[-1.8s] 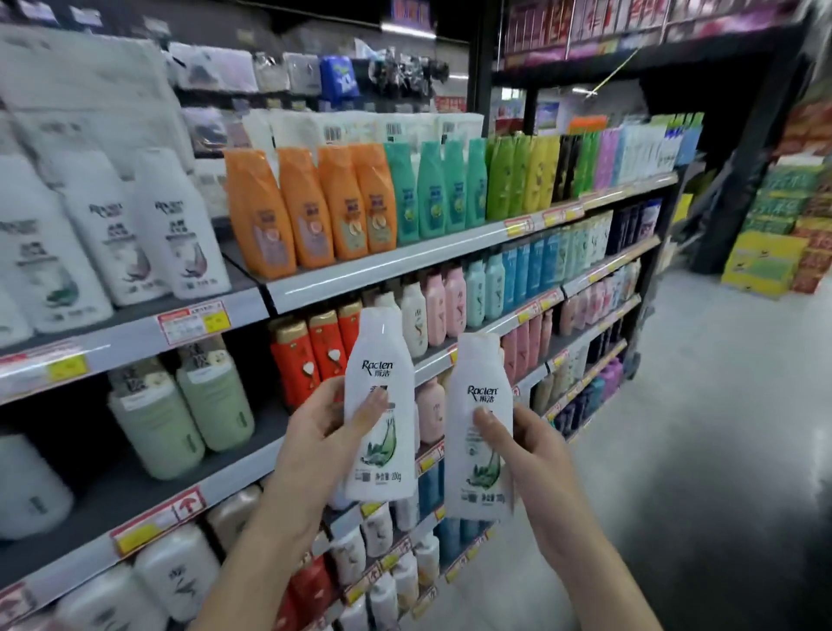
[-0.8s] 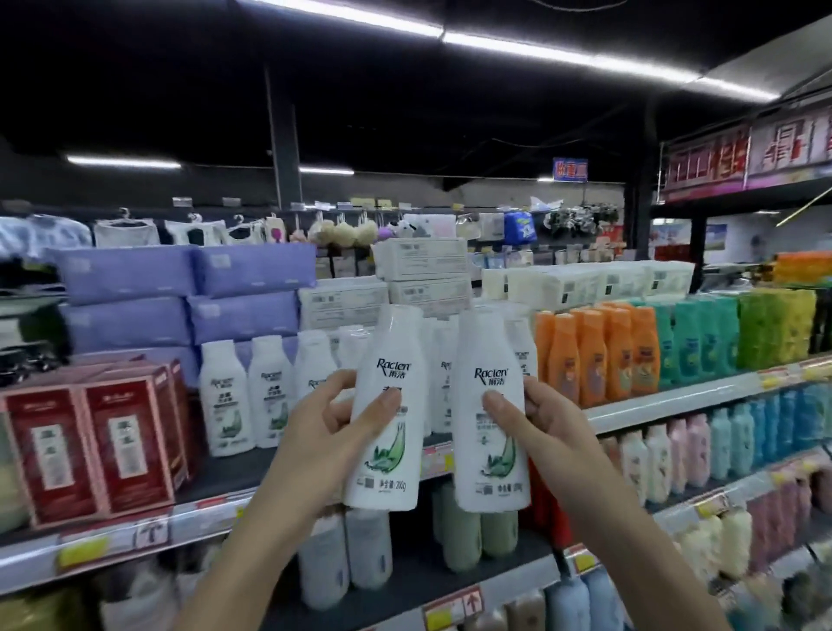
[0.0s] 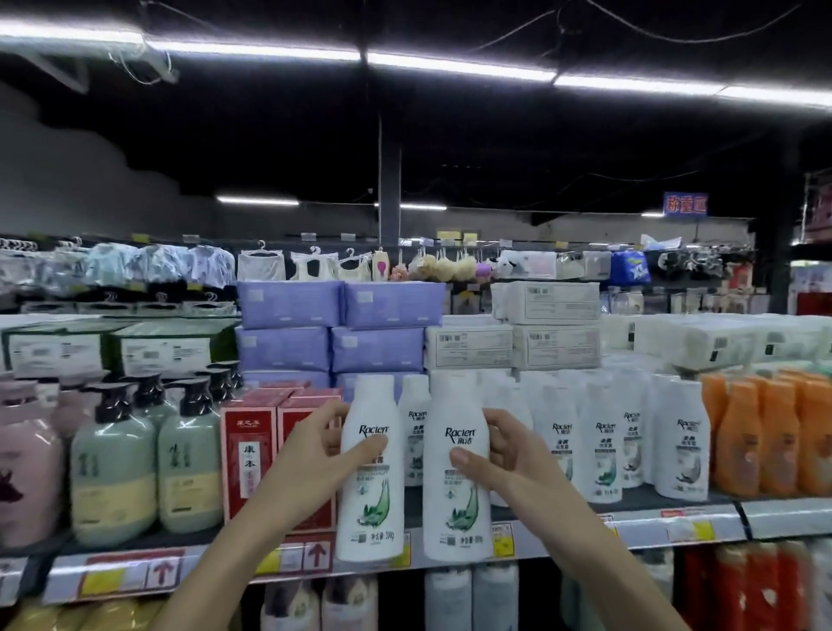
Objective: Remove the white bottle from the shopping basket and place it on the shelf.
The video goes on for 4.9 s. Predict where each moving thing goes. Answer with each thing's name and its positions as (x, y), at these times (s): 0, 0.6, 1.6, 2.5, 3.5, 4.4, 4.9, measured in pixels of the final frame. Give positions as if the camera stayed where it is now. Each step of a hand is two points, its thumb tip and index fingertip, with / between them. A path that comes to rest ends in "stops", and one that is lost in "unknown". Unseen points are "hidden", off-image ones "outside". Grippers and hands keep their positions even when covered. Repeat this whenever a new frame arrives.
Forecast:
white Racien shampoo bottle with green print: (370, 468) (371, 437) (374, 448) stops
white Racien shampoo bottle with green print: (456, 466) (473, 452) (423, 434) (409, 445) (416, 438) stops
left hand: (384, 438)/(373, 419) (397, 415)/(375, 392) (388, 413)/(374, 392) (381, 394)/(376, 379) stops
right hand: (454, 454)/(459, 421) (469, 435)/(471, 407) (418, 416)/(418, 379) (398, 400)/(407, 390) (406, 396)/(415, 380) (409, 395)/(418, 378) (413, 398)/(419, 372)

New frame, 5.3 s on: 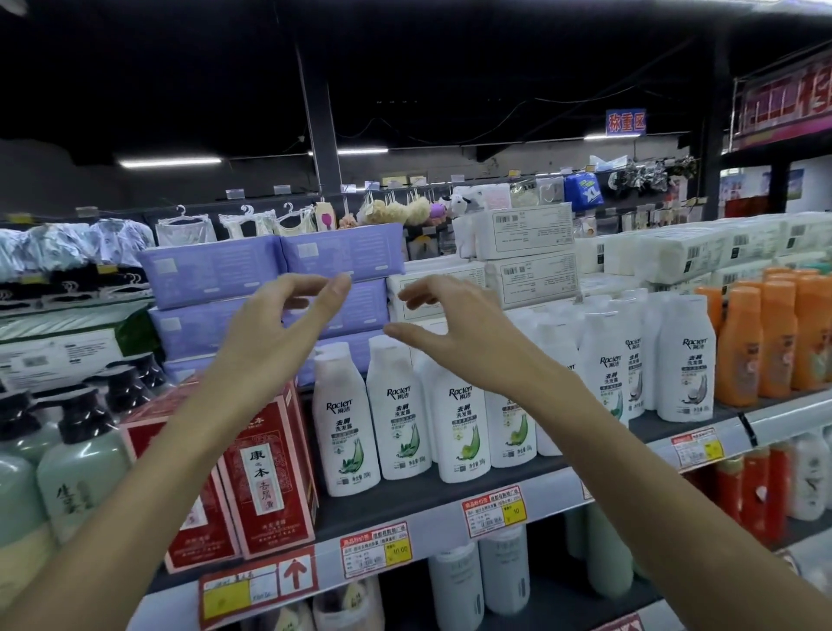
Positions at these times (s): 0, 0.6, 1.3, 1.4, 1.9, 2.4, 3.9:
left hand: (343, 280)/(342, 284) (365, 429)/(392, 373) outside/(659, 518) outside/(734, 561) unknown
right hand: (385, 321)/(399, 295) (575, 412)/(548, 375) unknown

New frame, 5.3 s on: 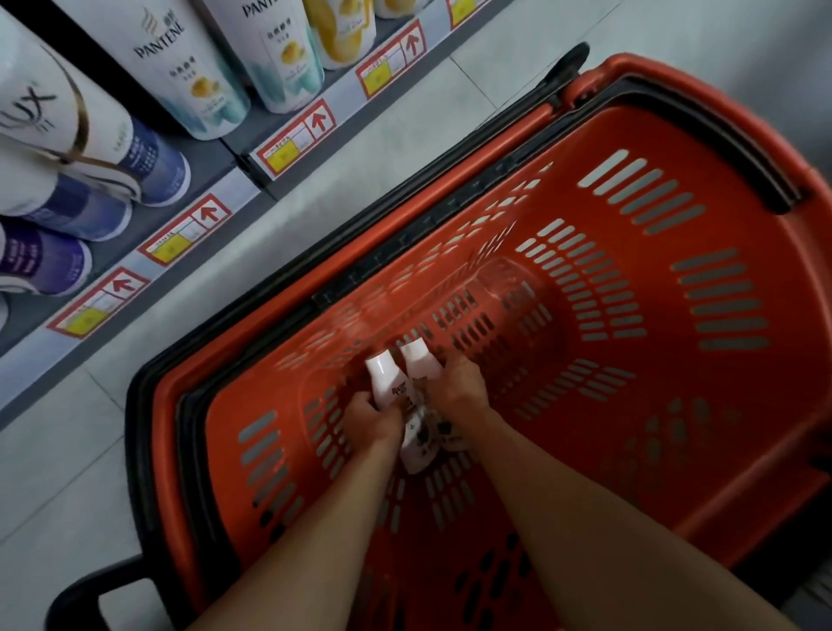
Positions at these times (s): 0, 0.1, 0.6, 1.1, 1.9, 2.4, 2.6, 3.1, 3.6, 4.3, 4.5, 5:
white Racien shampoo bottle with green print: (402, 410) (404, 410) (441, 394) hidden hidden hidden hidden hidden hidden hidden hidden hidden
white Racien shampoo bottle with green print: (434, 392) (438, 390) (552, 381) hidden hidden hidden hidden hidden hidden hidden hidden hidden
left hand: (400, 397)/(385, 407) (399, 396)/(388, 403) (440, 372)/(426, 370) unknown
right hand: (417, 380)/(434, 354) (419, 381)/(436, 353) (560, 345)/(559, 337) unknown

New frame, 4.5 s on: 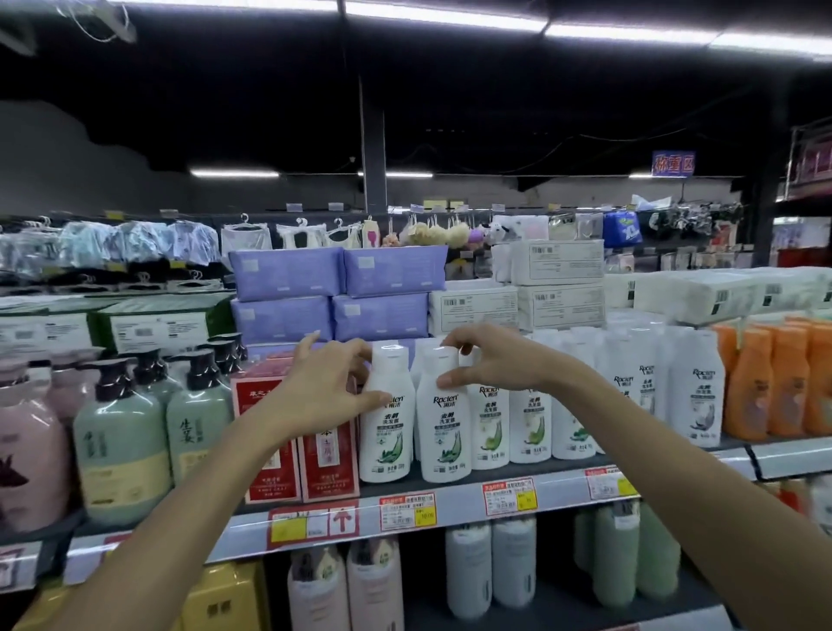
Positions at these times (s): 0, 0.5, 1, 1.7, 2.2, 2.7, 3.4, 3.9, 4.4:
white Racien shampoo bottle with green print: (386, 414) (391, 415) (396, 419) (564, 382) stops
white Racien shampoo bottle with green print: (443, 415) (443, 410) (443, 414) (605, 377) stops
left hand: (395, 390)/(375, 363) (400, 388)/(381, 363) (401, 393)/(382, 368) (435, 372)/(400, 329) (499, 368)/(492, 346) (728, 377)/(656, 351) (710, 308)/(691, 296) (691, 298)/(671, 287) (749, 284)/(706, 273)
right hand: (434, 380)/(443, 363) (433, 370)/(441, 352) (433, 371)/(439, 348) (499, 343)/(500, 314) outside/(695, 374) outside outside/(813, 342) outside/(806, 325) outside

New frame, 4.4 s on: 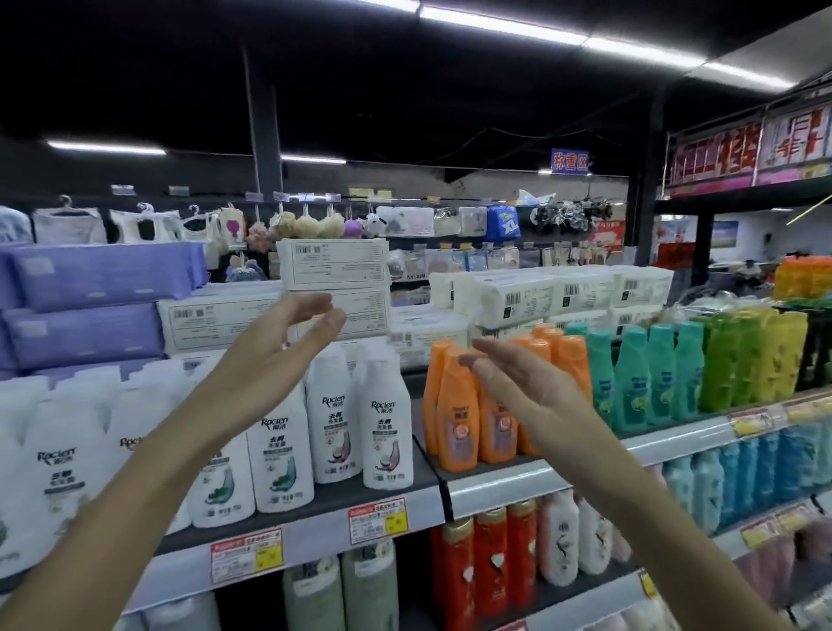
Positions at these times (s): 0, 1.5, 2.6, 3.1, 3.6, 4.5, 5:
left hand: (336, 308)/(335, 290) (348, 300)/(351, 297) (337, 332)/(334, 316) (327, 331)/(327, 316) (326, 331)/(326, 318) (328, 332)/(328, 322) (340, 347)/(335, 343)
right hand: (478, 366)/(467, 338) (384, 364)/(386, 348) (371, 349)/(369, 344) (381, 343)/(371, 341) (376, 331)/(378, 331) (375, 340)/(371, 337) (363, 333)/(365, 337)

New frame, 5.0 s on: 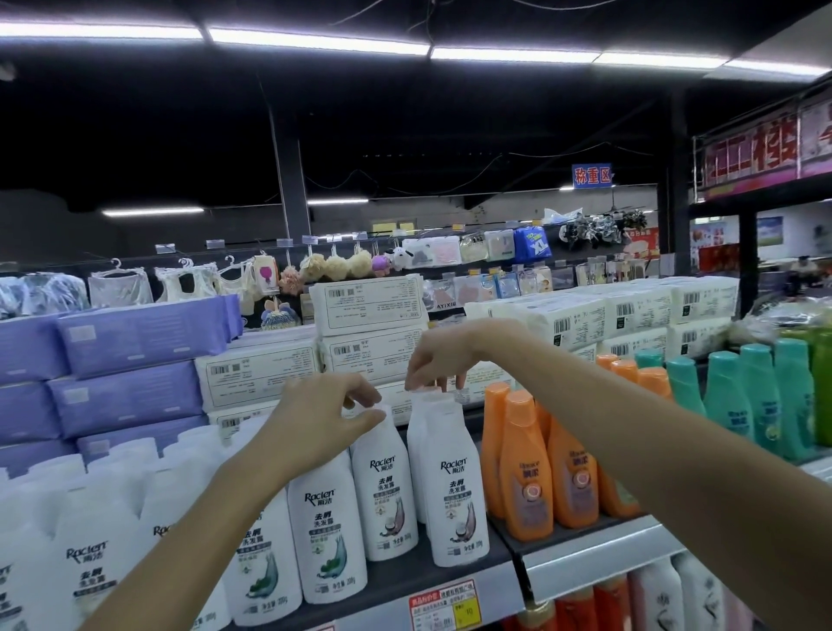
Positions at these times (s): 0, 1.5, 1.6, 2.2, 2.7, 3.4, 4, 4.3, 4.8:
white Racien shampoo bottle with pink print: (383, 483) (394, 498) stops
left hand: (386, 403)/(380, 398) (398, 429)/(393, 411) (403, 413)/(393, 405) (378, 410)/(371, 402) (385, 409)/(381, 402) (379, 395)/(377, 405) (306, 387)/(317, 381) (230, 444)/(253, 427) (198, 452)/(220, 436)
right hand: (409, 382)/(409, 385) (450, 434)/(432, 392) (453, 435)/(434, 386) (529, 527)/(505, 447) (534, 545)/(504, 481) (542, 509)/(498, 467) (369, 380)/(366, 370) (361, 416)/(364, 408) (375, 410)/(363, 407)

